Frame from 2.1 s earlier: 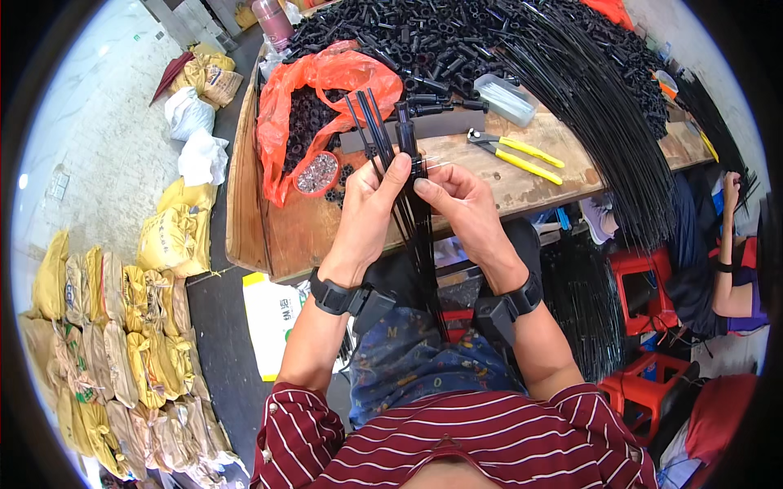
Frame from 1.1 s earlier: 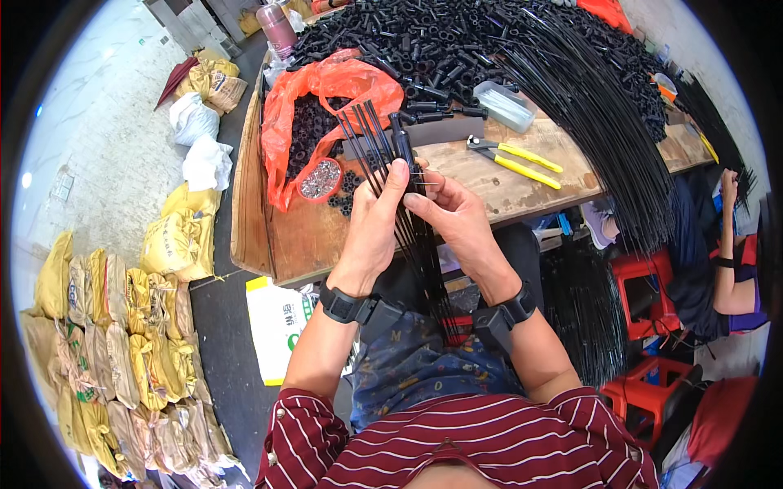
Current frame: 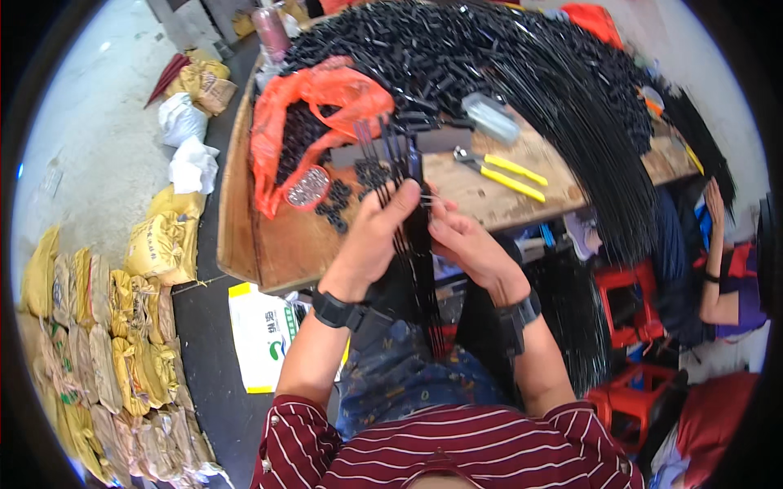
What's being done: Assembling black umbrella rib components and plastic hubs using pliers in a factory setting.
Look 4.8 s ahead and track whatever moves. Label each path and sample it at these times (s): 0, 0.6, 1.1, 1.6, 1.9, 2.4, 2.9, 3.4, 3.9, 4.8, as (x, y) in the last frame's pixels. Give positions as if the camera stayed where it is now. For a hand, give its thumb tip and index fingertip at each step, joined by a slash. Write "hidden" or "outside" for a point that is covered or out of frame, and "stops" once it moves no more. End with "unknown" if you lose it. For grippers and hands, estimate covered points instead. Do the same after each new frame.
yellow-handled pliers: (497, 170) (497, 170) (497, 170) (497, 170) (497, 170) (497, 170) (497, 170) (497, 170) (502, 169) (488, 231)
left hand: (412, 182)/(434, 189) (411, 191)/(437, 197) (424, 194)/(443, 193) (427, 189)/(443, 191) (429, 188)/(449, 195) (433, 187)/(443, 199) (414, 184)/(445, 199) (409, 182)/(437, 194) (418, 182)/(441, 191) (429, 177)/(445, 193)
right hand: (431, 223)/(420, 233) (423, 232)/(412, 201) (430, 239)/(425, 241) (448, 231)/(469, 216) (443, 213)/(455, 214) (459, 209)/(460, 213) (444, 227)/(447, 222) (422, 252)/(428, 222) (502, 183)/(509, 161) (489, 247)/(490, 208)

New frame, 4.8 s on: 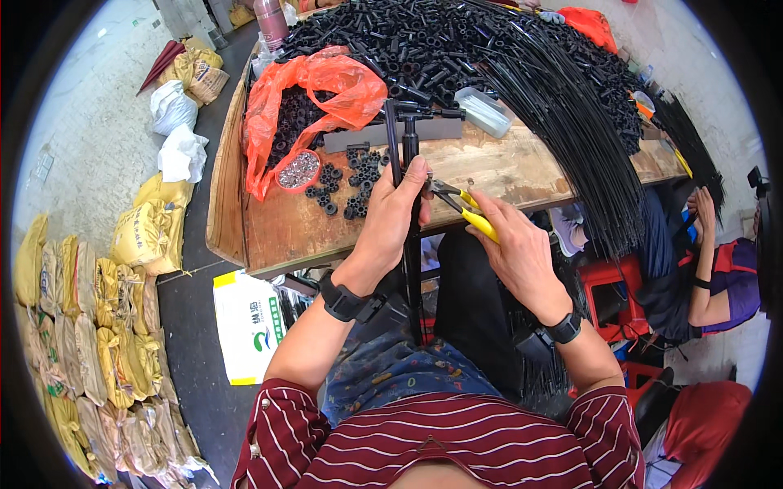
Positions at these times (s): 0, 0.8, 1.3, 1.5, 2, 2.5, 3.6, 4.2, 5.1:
black umbrella rib assembly: (409, 221) (407, 220) (395, 223) (395, 222) (392, 222) (389, 221) (399, 223) (399, 227) (410, 225)
yellow-handled pliers: (475, 214) (462, 243) (467, 210) (462, 237) (459, 231) (458, 225) (459, 250) (470, 218) (489, 225)
left hand: (417, 158)/(432, 175) (417, 165)/(434, 185) (402, 165)/(421, 181) (401, 167)/(421, 183) (399, 166)/(417, 180) (393, 164)/(415, 182) (404, 169)/(431, 194) (411, 175)/(430, 194) (419, 178)/(444, 183)
right hand: (475, 230)/(476, 191) (471, 247)/(455, 257) (491, 241)/(493, 193) (477, 256)/(465, 244) (478, 253)/(467, 237) (482, 240)/(472, 229) (474, 255)/(459, 285) (486, 239)/(511, 246) (500, 236)/(482, 232)

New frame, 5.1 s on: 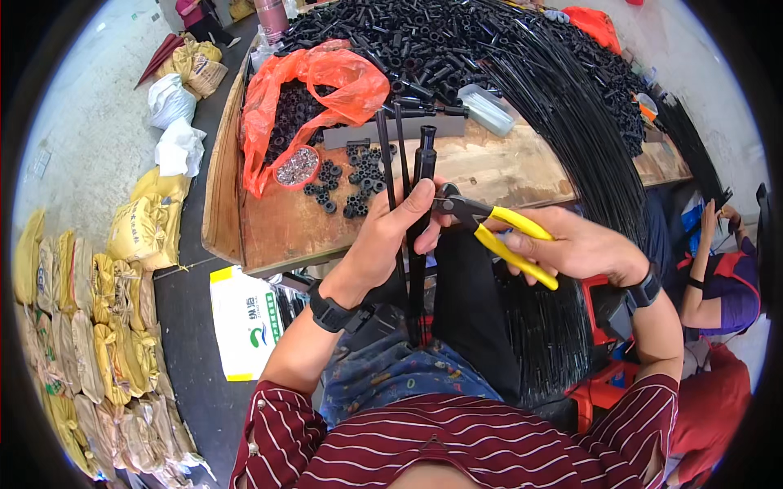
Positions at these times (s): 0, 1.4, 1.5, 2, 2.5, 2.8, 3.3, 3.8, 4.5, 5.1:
black umbrella rib assembly: (412, 226) (415, 218) (413, 216) (394, 231) (367, 217) (394, 234) (378, 222) (378, 231) stops
yellow-handled pliers: (495, 230) (496, 211) (495, 213) (464, 244) (433, 258) (441, 256) (451, 210) (445, 227) (436, 232) (450, 217)
left hand: (423, 179)/(448, 183) (439, 173)/(438, 190) (439, 173)/(437, 186) (401, 170)/(420, 186) (377, 161)/(405, 198) (412, 166)/(420, 193) (382, 158)/(397, 178) (374, 153)/(397, 185) (375, 152)/(393, 182) (361, 154)/(400, 180)
right hand: (505, 240)/(485, 234) (503, 232)/(486, 197) (503, 233)/(486, 198) (470, 278)/(451, 266) (436, 310)/(419, 308) (427, 300)/(427, 282) (474, 237)/(482, 184) (462, 276)/(459, 222) (452, 262)/(439, 241) (482, 246)/(472, 208)

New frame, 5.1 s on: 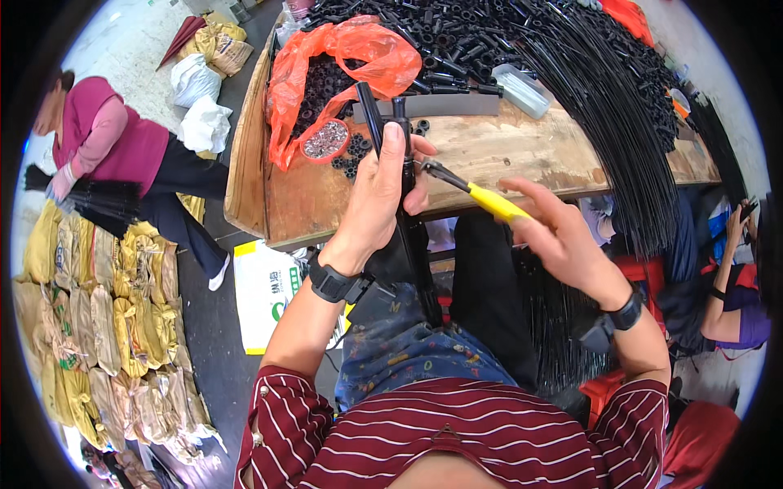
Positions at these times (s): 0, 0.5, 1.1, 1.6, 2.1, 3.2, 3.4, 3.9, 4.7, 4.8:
black umbrella rib assembly: (406, 208) (411, 206) (416, 200) (420, 198) (416, 197) (416, 200) (418, 199) (352, 213) (325, 222) (326, 221)
yellow-handled pliers: (482, 197) (476, 194) (480, 218) (480, 225) (486, 198) (478, 221) (480, 223) (463, 180) (326, 135) (331, 133)
left hand: (392, 127)/(432, 156) (403, 122)/(436, 151) (412, 122)/(454, 164) (419, 124)/(456, 166) (413, 120)/(451, 156) (409, 125)/(452, 172) (410, 124)/(453, 172) (321, 153)/(373, 180) (294, 170)/(332, 193) (294, 171)/(332, 193)
right hand: (513, 229)/(505, 190) (502, 233)/(506, 169) (498, 222)/(467, 243) (494, 234)/(454, 257) (503, 225)/(501, 172) (494, 221)/(459, 219) (489, 224)/(455, 220) (450, 207)/(446, 203) (337, 147)/(338, 127) (337, 146)/(339, 128)

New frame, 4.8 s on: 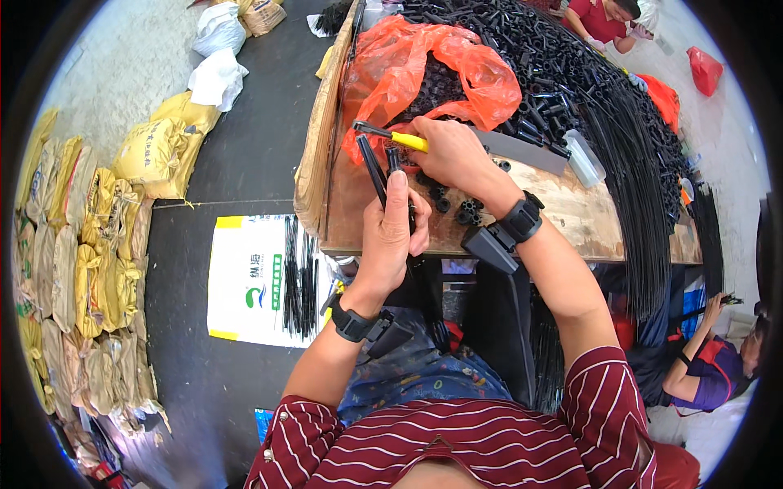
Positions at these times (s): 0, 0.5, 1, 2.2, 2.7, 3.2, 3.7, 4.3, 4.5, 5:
black umbrella rib assembly: (409, 241) (412, 241) (432, 252) (469, 252) (473, 254) (476, 253) (484, 253) (488, 251) (492, 249) (483, 249)
yellow-handled pliers: (406, 139) (461, 146) (496, 174) (541, 202) (548, 206) (547, 204) (549, 212) (561, 271) (568, 267) (565, 262)
left hand: (390, 175)/(418, 211) (396, 174)/(425, 207) (425, 172)/(445, 183) (481, 174)/(500, 194) (491, 176)/(505, 201) (492, 176)/(509, 201) (503, 178)/(523, 206) (510, 179)/(515, 221) (513, 178)/(517, 218) (498, 171)/(509, 213)
right hand: (410, 155)/(415, 137) (440, 172)/(439, 159) (470, 188)/(477, 174) (499, 205)/(494, 190) (502, 209)/(506, 194) (503, 208)/(505, 194) (517, 211)/(527, 192) (543, 267)/(543, 289) (554, 257)/(543, 276) (548, 260)/(538, 262)

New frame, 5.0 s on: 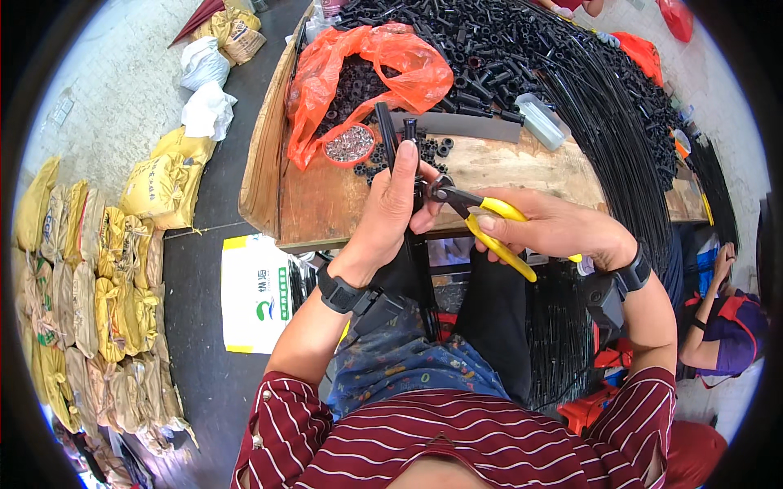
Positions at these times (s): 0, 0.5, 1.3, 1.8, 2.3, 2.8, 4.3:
black umbrella rib assembly: (411, 224) (417, 224) (248, 299) (593, 296) (465, 229) (445, 213) (455, 213)
yellow-handled pliers: (489, 220) (488, 211) (541, 186) stops
left hand: (404, 145)/(439, 184) (418, 147)/(446, 186) (209, 257)/(266, 262) (499, 252)/(554, 307) (467, 103)/(476, 117) (446, 104)/(458, 105) (468, 116)/(455, 94)
right hand: (478, 222)/(478, 229) (481, 227)/(493, 220) (431, 374)/(417, 334) (719, 299)/(675, 301) (430, 246)/(438, 246) (456, 124)/(452, 122) (469, 130)/(471, 133)

